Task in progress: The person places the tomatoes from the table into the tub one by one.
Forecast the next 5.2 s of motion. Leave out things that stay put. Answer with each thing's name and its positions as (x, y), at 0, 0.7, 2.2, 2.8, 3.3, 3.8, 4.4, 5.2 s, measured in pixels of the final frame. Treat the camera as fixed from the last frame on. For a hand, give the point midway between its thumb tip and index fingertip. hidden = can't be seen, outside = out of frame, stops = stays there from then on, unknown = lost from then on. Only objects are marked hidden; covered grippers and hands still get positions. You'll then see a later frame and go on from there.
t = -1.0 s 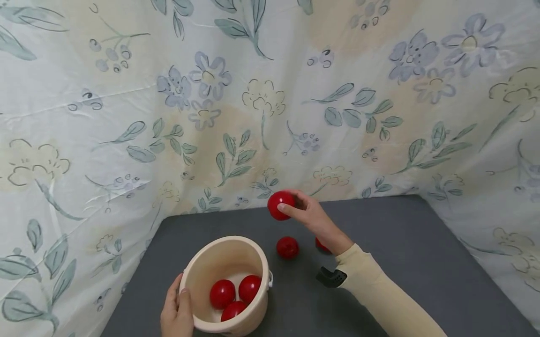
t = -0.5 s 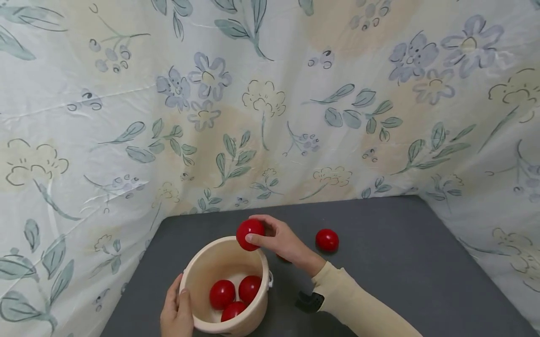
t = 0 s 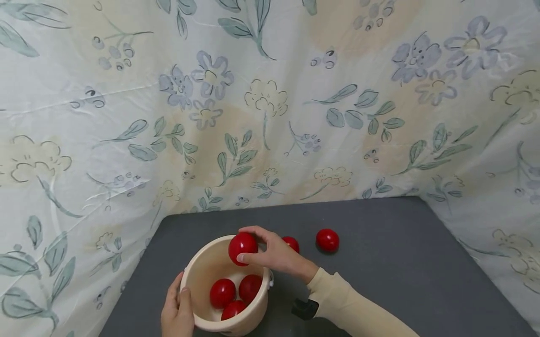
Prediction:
red tomato: (243, 249) (241, 249) (248, 297) stops
right hand: (241, 247) (239, 247) (243, 240) (280, 223) (326, 198) (324, 207) (324, 222) (325, 237)

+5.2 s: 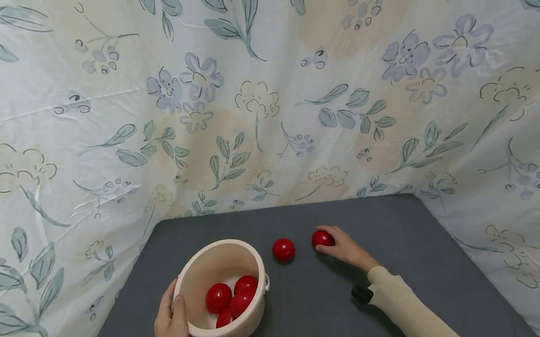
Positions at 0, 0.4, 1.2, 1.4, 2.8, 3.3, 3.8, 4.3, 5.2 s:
red tomato: (323, 241) (323, 240) (320, 237) (316, 232) (306, 189) (276, 202) (244, 217) (237, 242) (225, 275)
right hand: (319, 239) (321, 238) (318, 234) (315, 228) (306, 185) (275, 199) (243, 212) (235, 240) (235, 250)

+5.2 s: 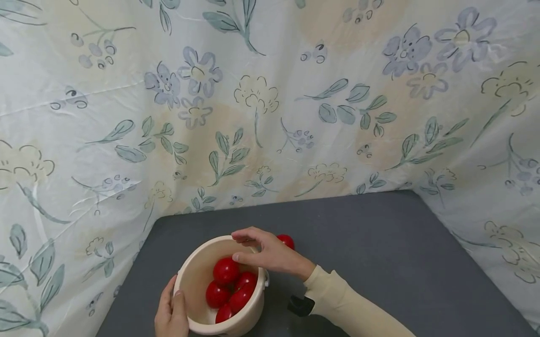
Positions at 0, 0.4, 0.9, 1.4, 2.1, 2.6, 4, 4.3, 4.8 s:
red tomato: (284, 244) (284, 244) (284, 244) (284, 244) (284, 244) (284, 244) (283, 243) (283, 243) (284, 227)
right hand: (235, 248) (235, 247) (238, 237) (260, 216) (274, 206) (277, 213) (280, 241) (281, 241) (283, 223)

